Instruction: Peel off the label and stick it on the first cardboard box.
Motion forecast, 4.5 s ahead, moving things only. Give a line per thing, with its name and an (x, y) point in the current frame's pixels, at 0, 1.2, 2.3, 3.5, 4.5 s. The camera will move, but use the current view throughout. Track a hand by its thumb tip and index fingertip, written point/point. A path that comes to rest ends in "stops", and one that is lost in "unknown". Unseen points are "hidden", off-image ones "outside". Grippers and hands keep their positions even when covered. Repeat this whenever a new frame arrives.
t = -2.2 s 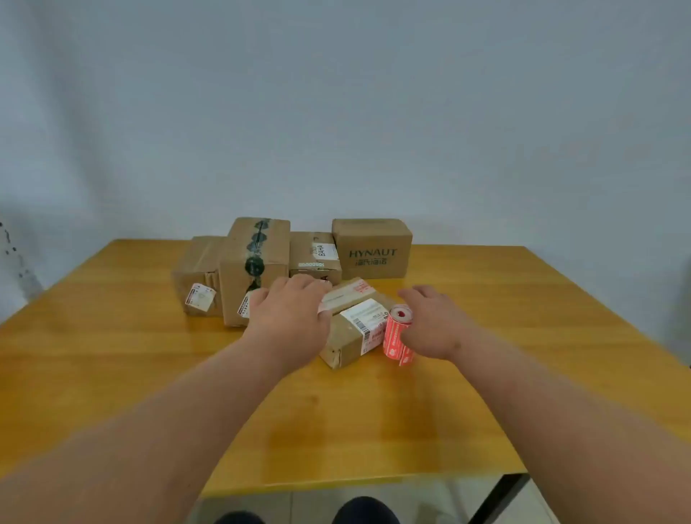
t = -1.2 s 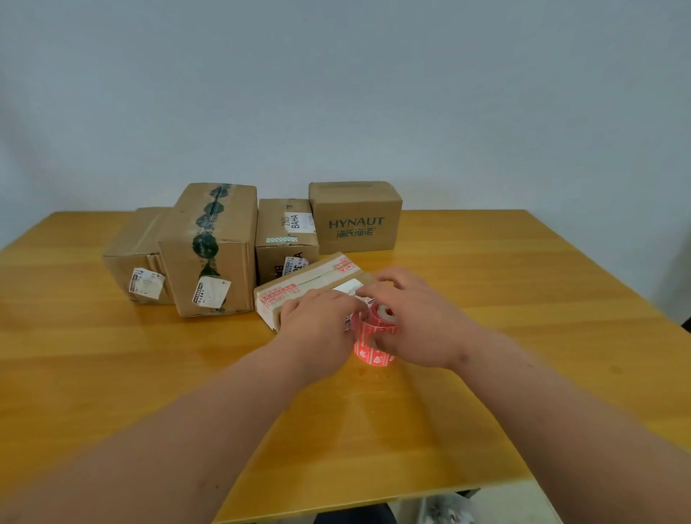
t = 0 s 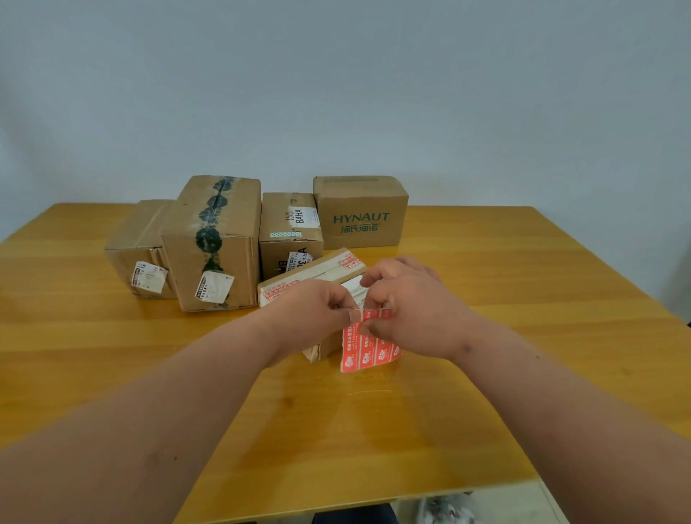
roll of red labels: (373, 340) (374, 344) (375, 341) (378, 342) (348, 347)
red sticker label: (351, 344) (344, 334) (349, 323) (332, 310) (308, 339)
left hand: (361, 312)/(359, 324) (355, 320)/(352, 332) (360, 326)/(361, 305) (339, 310)/(342, 304) (319, 342)/(315, 333)
right hand: (359, 323)/(361, 314) (350, 331)/(356, 323) (348, 330)/(357, 328) (351, 327)/(357, 325) (322, 304)/(331, 321)

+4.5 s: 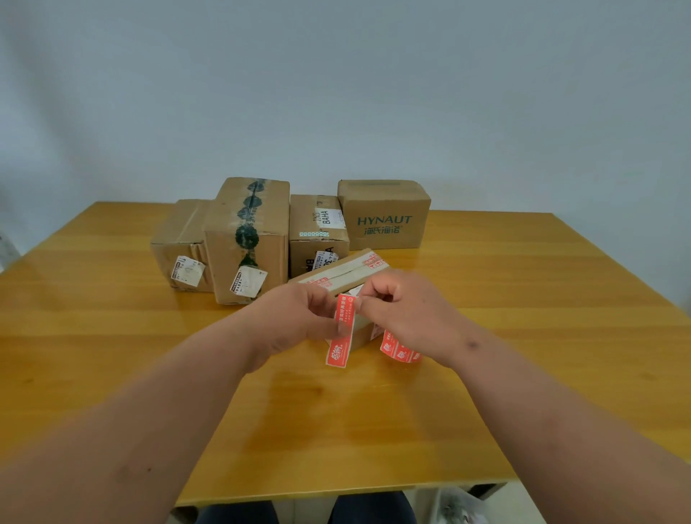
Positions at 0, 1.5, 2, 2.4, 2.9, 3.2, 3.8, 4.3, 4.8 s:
roll of red labels: (398, 346) (398, 346) (398, 346) (417, 331) (429, 321) (456, 300) stops
small long cardboard box with white shipping label: (365, 323) (365, 323) (365, 323) (365, 323) (365, 323) (365, 323) (371, 308) (365, 333) (355, 336)
red sticker label: (341, 331) (248, 297) (264, 283) (310, 287) (352, 296) (364, 306) (378, 276) (364, 297) (358, 303)
white backing paper strip: hidden (314, 342) (281, 340) (281, 340) hidden hidden hidden hidden hidden
left hand: (352, 334)/(347, 325) (228, 280)/(230, 277) (246, 268)/(255, 266) (297, 294)/(306, 288) (344, 296)/(346, 299) (352, 304)/(352, 285) (351, 293)/(342, 255) (344, 330)/(349, 310) (346, 303)/(350, 310)
right hand: (355, 298)/(364, 314) (334, 345)/(336, 362) (310, 332)/(293, 314) (376, 319)/(373, 292) (432, 310)/(425, 285) (385, 277)/(374, 255) (404, 257)/(393, 259) (383, 286)/(382, 286) (367, 293)/(367, 292)

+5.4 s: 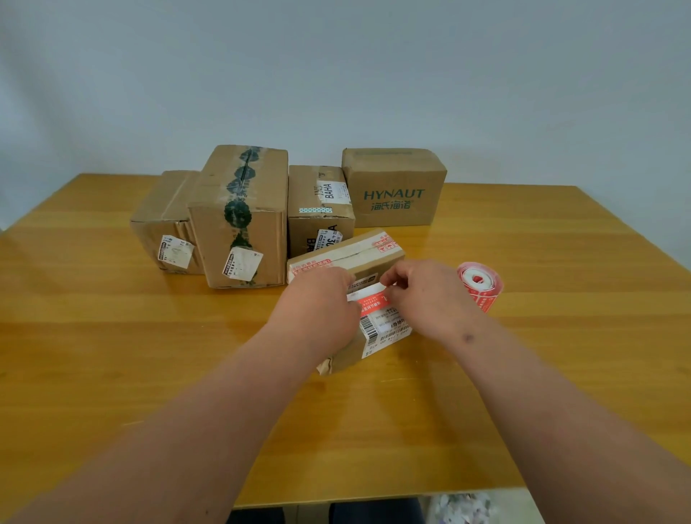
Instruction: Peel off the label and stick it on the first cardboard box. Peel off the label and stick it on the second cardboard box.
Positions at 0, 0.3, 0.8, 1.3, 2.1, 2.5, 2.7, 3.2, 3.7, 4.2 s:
roll of red labels: (477, 287) (477, 287) (477, 287) (477, 287) (477, 287) (477, 287) (477, 287) (477, 287) (477, 303) (486, 300)
small long cardboard box with white shipping label: (364, 330) (365, 329) (363, 329) (365, 335) (359, 339) (355, 338) (358, 346) (348, 338) (380, 341) (380, 341)
red sticker label: (373, 303) (374, 304) (371, 304) (366, 316) (363, 320) (359, 318) (368, 317) hidden hidden hidden
left hand: (357, 298)/(356, 271) (358, 299)/(359, 283) (356, 301)/(349, 289) (353, 299)/(346, 303) (343, 318)/(347, 296) (344, 363)/(342, 291) (341, 331)/(344, 300) (306, 292)/(287, 305) (390, 276)/(391, 272) (474, 305)/(469, 297)
right hand: (389, 282)/(378, 277) (388, 283)/(381, 270) (385, 284)/(388, 262) (375, 298)/(390, 287) (386, 307)/(388, 284) (374, 351)/(377, 286) (381, 336)/(382, 291) (370, 305)/(392, 285) (501, 292)/(487, 282) (471, 318)/(484, 314)

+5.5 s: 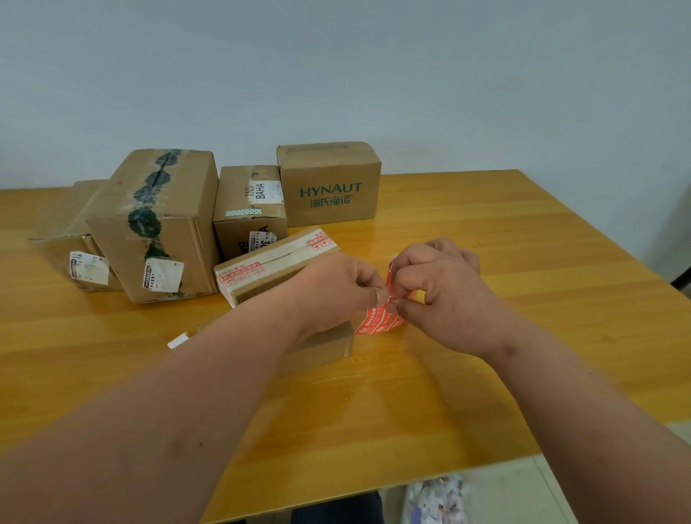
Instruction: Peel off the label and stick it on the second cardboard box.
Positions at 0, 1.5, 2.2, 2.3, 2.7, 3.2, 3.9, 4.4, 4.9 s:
roll of red labels: (389, 307) (399, 297) (399, 294) (402, 292) (397, 293) (397, 294) (400, 291) (389, 297) (389, 297)
red sticker label: hidden (373, 304) (373, 290) (373, 290) (372, 293) (371, 293) (353, 270) (344, 271) (340, 303)
left hand: (386, 292)/(386, 304) (388, 268)/(387, 284) (382, 269)/(378, 284) (384, 265)/(381, 283) (378, 278)/(370, 288) (400, 283)/(376, 304) (356, 262)/(354, 278) (351, 266)/(351, 277) (339, 286)/(326, 272)
right hand: (386, 308)/(397, 309) (386, 293)/(386, 277) (388, 289)/(406, 287) (385, 292)/(397, 284) (383, 300)/(392, 296) (384, 297)/(403, 300) (385, 304)/(394, 300) (361, 289)/(368, 255) (355, 259)/(365, 280)

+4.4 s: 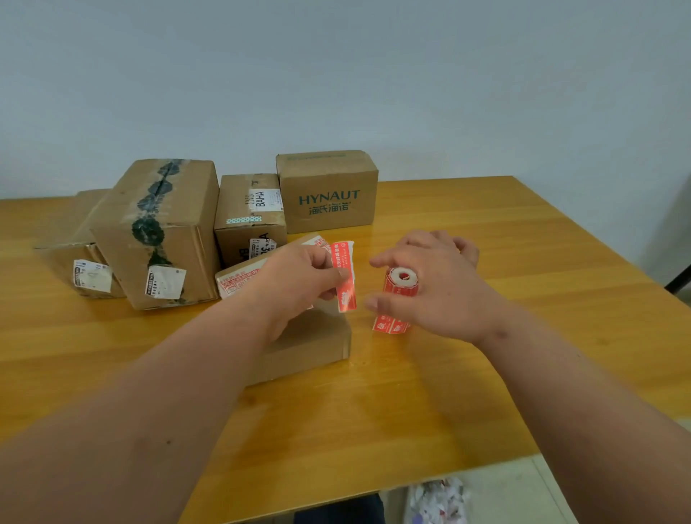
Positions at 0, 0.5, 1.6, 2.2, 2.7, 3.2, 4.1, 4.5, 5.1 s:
red sticker label: (343, 277) (339, 308) (252, 285) (268, 292) (279, 277) (275, 284) (273, 292) (277, 317) (284, 324)
left hand: (350, 272)/(350, 282) (339, 291)/(326, 278) (219, 262)/(229, 263) (250, 284)/(260, 272) (274, 282)/(278, 257) (258, 288)/(260, 270) (254, 290)/(261, 288) (263, 308)/(259, 313) (268, 314)/(266, 315)
right hand: (359, 294)/(366, 261) (354, 265)/(363, 286) (362, 338)/(368, 347) (293, 304)/(297, 305) (299, 266)/(290, 283) (285, 266)/(285, 270) (289, 280)/(287, 273) (302, 297)/(287, 298) (306, 308)/(292, 305)

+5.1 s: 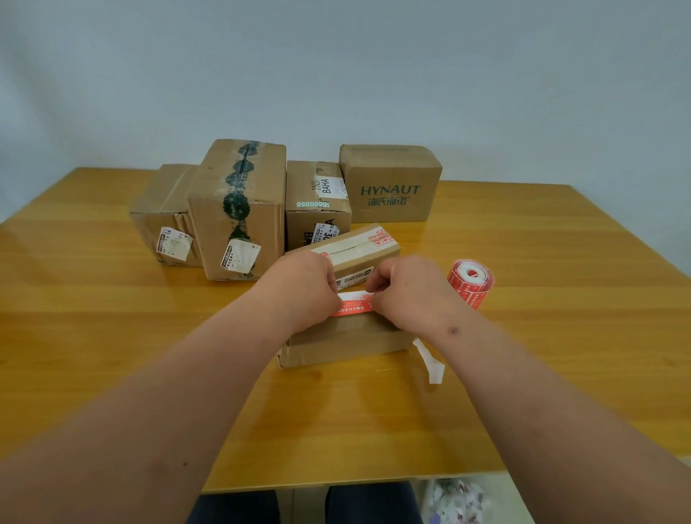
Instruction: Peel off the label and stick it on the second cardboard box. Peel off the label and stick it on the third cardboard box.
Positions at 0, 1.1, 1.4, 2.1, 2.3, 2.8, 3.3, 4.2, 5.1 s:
small long cardboard box with white shipping label: (345, 331) (344, 332) (341, 334) (335, 340) (332, 342) (298, 341) (230, 307) (220, 309) (220, 309)
red sticker label: (353, 307) (351, 307) (349, 310) (347, 315) (341, 317) (308, 320) (235, 288) stops
left hand: (339, 296)/(337, 296) (325, 291)/(322, 288) (339, 304)/(323, 284) (327, 308)/(318, 283) (331, 312)/(318, 285) (266, 304)/(276, 303) (234, 323)/(223, 271) (431, 298)/(426, 274) (464, 301)/(469, 298)
right hand: (375, 294)/(361, 290) (376, 287)/(370, 286) (357, 301)/(367, 288) (372, 295)/(364, 294) (355, 307)/(355, 294) (354, 297)/(337, 294) (282, 298)/(293, 246) (472, 298)/(468, 286) (467, 304)/(475, 281)

